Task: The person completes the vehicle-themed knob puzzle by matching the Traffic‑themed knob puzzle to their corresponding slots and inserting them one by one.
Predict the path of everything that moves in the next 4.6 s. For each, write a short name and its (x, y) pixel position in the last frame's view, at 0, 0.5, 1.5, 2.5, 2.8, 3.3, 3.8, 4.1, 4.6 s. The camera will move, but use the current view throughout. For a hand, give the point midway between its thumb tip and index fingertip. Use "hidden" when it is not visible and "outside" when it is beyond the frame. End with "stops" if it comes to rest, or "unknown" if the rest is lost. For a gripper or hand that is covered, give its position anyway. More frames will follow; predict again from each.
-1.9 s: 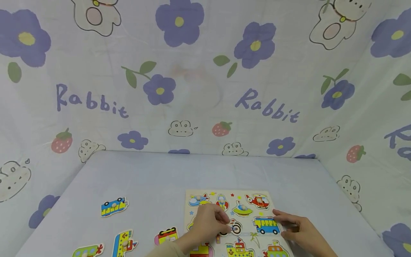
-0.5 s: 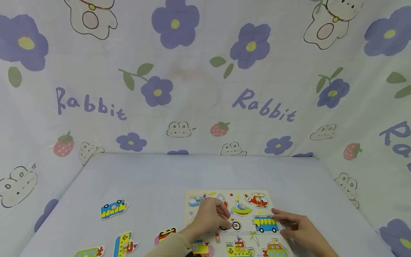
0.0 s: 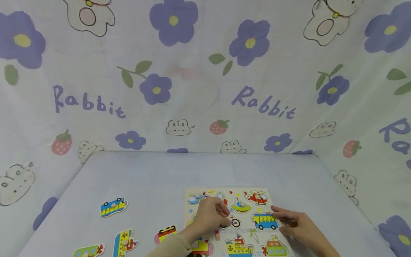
left hand: (231, 209) (231, 209) (223, 203) (123, 196) (124, 196) (128, 196) stops

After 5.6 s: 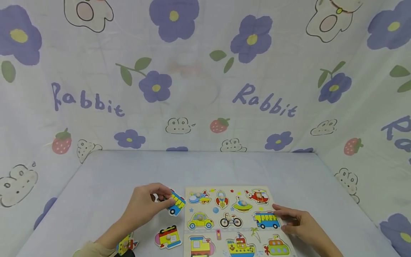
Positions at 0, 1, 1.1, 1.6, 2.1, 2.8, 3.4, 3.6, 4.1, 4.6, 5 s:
blue bus puzzle piece: (171, 201) (215, 211) (217, 213) (229, 216) (244, 213) (259, 218) (261, 219) (265, 220) stops
left hand: (180, 192) (217, 200) (221, 202) (232, 203) (245, 203) (258, 205) (258, 208) (260, 209) (263, 209) stops

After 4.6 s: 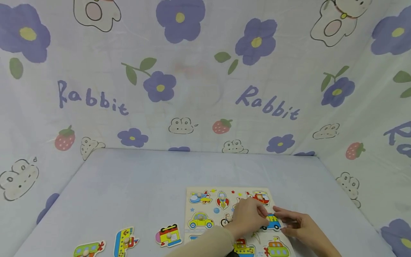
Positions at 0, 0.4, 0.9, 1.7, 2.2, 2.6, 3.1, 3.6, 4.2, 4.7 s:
left hand: (265, 210) (265, 210) (265, 211) (265, 210) (265, 211) (265, 211) (265, 210) (267, 207) (206, 208) (176, 215)

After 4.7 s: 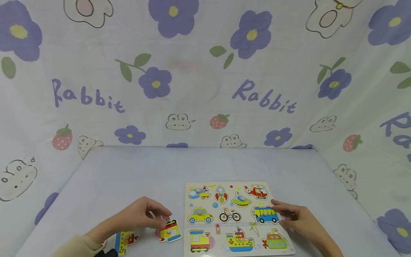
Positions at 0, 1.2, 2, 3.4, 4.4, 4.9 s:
pink and yellow train puzzle piece: (169, 231) (169, 232) (169, 232) (167, 221) (178, 214) (188, 229)
left hand: (175, 211) (179, 221) (179, 222) (178, 209) (186, 202) (196, 215)

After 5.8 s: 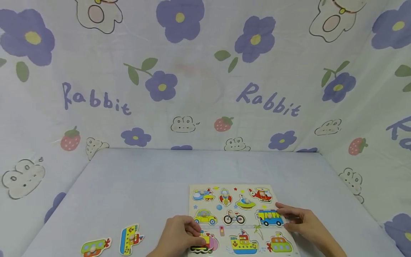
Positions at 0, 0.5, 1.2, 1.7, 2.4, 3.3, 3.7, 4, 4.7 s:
left hand: (208, 228) (210, 230) (210, 228) (210, 228) (210, 228) (210, 228) (210, 228) (210, 229) (142, 221)

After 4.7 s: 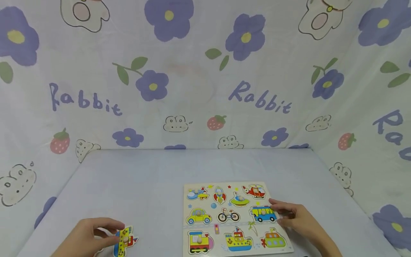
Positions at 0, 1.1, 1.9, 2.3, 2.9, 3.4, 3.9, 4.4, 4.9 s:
yellow and blue ship puzzle piece: (125, 241) (127, 240) (126, 241) (126, 241) (130, 238) (159, 221) (201, 231) (226, 239) (237, 243)
left hand: (135, 224) (139, 228) (141, 227) (140, 227) (146, 221) (171, 208) (209, 214) (231, 222) (239, 225)

